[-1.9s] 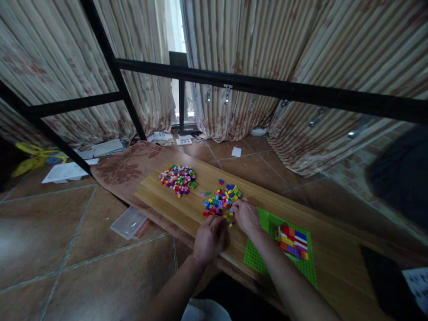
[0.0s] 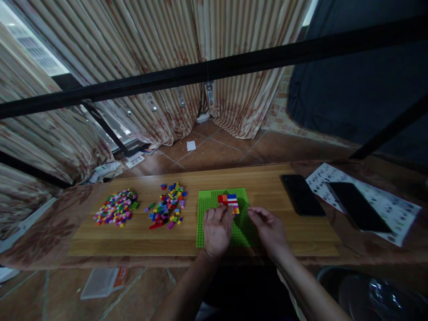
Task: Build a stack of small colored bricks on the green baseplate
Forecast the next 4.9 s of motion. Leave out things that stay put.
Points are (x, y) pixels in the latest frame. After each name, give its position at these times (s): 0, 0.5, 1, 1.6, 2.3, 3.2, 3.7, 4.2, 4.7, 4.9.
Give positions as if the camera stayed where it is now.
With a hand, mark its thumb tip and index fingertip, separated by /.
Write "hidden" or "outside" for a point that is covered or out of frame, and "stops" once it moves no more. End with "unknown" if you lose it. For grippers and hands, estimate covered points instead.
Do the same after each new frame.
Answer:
long yellow brick: hidden hidden hidden hidden hidden hidden hidden hidden (169, 211) (175, 224)
left hand: (232, 217)/(234, 208) (231, 217)/(233, 207) (228, 216)/(233, 208) (228, 212)/(231, 209) (195, 229)/(198, 223) (158, 241)/(162, 233) (143, 225)/(149, 218) (143, 225)/(149, 221) (143, 225)/(148, 221) (140, 227)/(144, 221)
right hand: (247, 211)/(247, 211) (232, 209)/(236, 204) (232, 210)/(235, 203) (231, 210)/(233, 205) (245, 209)/(245, 202) (209, 220)/(213, 196) (176, 205)/(173, 203) (171, 203)/(170, 206) (165, 208)/(168, 203) (173, 222)/(177, 216)

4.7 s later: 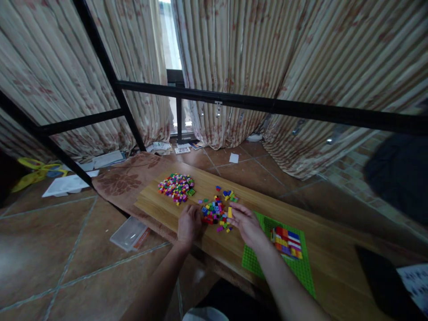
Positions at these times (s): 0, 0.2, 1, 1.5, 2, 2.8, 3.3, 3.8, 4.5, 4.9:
long yellow brick: (230, 212) (240, 230) (283, 267) hidden hidden (294, 248) (292, 247) (287, 241) (284, 237) (283, 237)
left hand: (198, 211)/(202, 210) (197, 211)/(200, 208) (284, 262)/(284, 262) (308, 265)/(301, 256) (292, 245)/(292, 233) (290, 246)/(296, 241) (288, 245)/(294, 245) (283, 243)/(289, 242) (273, 241)/(278, 238) (276, 239)/(279, 235)
right hand: (230, 208)/(228, 205) (243, 228)/(240, 222) (287, 278)/(281, 261) (299, 272)/(296, 264) (313, 275)/(305, 267) (296, 255)/(295, 240) (298, 258)/(294, 242) (292, 250)/(289, 235) (288, 246)/(287, 244) (293, 242)/(287, 237)

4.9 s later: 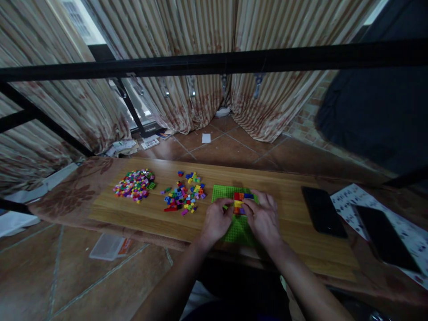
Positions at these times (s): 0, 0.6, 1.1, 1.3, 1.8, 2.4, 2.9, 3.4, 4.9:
left hand: (231, 207)/(235, 203) (234, 205)/(236, 202) (235, 201)/(235, 203) (235, 201)/(235, 202) (215, 217)/(219, 218) (186, 242)/(190, 242) (184, 239)/(188, 238) (213, 220)/(214, 222) (234, 198)/(234, 205)
right hand: (245, 206)/(241, 203) (247, 199)/(249, 194) (244, 200)/(247, 193) (244, 199)/(247, 194) (243, 204)/(242, 199) (193, 212)/(189, 209) (188, 210)/(186, 210) (214, 224)/(207, 224) (248, 198)/(243, 188)

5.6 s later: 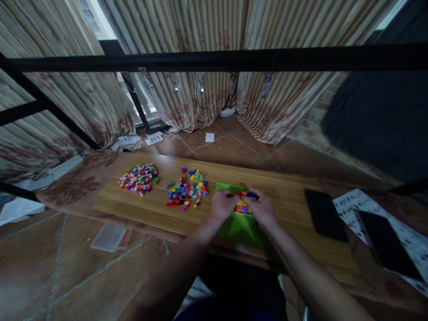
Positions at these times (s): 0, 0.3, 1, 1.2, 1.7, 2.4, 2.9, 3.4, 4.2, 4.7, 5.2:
magenta brick: (185, 208) (185, 208) (201, 220) (207, 224) (223, 235) (247, 214) (249, 213) (245, 224) (248, 207) stops
left hand: (237, 197)/(237, 201) (233, 194)/(234, 201) (184, 213)/(184, 209) (184, 212)/(185, 211) (222, 235)/(226, 239) (249, 212)/(249, 211) (252, 213)/(252, 209) (244, 228)/(251, 227) (248, 211)/(250, 203) (246, 211)/(249, 203) (243, 213)/(249, 203)
right hand: (241, 195)/(246, 189) (251, 193)/(254, 188) (227, 243)/(225, 238) (225, 246)/(223, 240) (226, 242)/(220, 236) (248, 219)/(246, 218) (252, 218)/(249, 212) (249, 230)/(245, 225) (265, 226)/(260, 220) (255, 219)/(248, 208) (258, 223)/(246, 209)

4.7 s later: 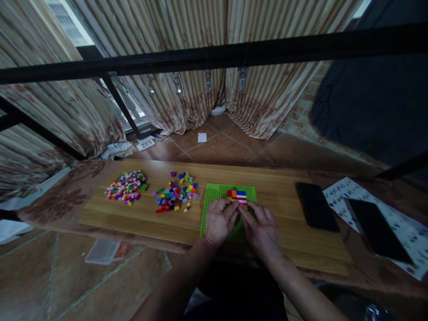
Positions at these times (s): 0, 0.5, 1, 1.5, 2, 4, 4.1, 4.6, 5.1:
narrow yellow brick: hidden hidden hidden hidden hidden (190, 218) (191, 213) (177, 213) (174, 218)
left hand: (236, 212)/(239, 203) (233, 213)/(239, 203) (182, 222)/(180, 207) (178, 216)/(158, 198) (175, 211)/(162, 195) (185, 214)/(188, 218) (181, 213)/(184, 215) (178, 216)/(181, 216) (174, 217)/(177, 219)
right hand: (245, 219)/(238, 208) (248, 222)/(236, 209) (235, 261)/(227, 250) (193, 224)/(188, 216) (187, 197)/(183, 192) (191, 217)/(193, 213) (190, 212)/(191, 208) (180, 217)/(180, 216) (185, 212)/(186, 209)

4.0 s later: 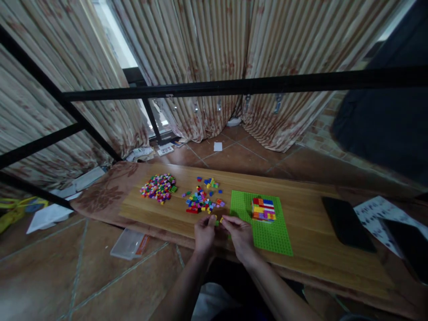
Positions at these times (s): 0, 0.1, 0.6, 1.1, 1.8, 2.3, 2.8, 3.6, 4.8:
narrow yellow brick: (221, 219) (222, 215) (208, 214) (205, 218) (234, 224) (264, 219) (259, 212) (261, 237) (262, 215)
left hand: (217, 215)/(218, 219) (213, 213)/(214, 216) (210, 216)/(211, 217) (206, 217)/(208, 219) (235, 223)/(236, 225) (256, 224)/(257, 225) (249, 210)/(252, 206) (248, 215)/(252, 211) (257, 211)/(259, 212)
right hand: (223, 219)/(223, 215) (222, 214)/(221, 211) (211, 218)/(210, 217) (215, 214)/(215, 211) (234, 231)/(230, 221) (264, 224)/(261, 214) (263, 212)/(254, 206) (271, 217)/(264, 215) (268, 220)/(264, 216)

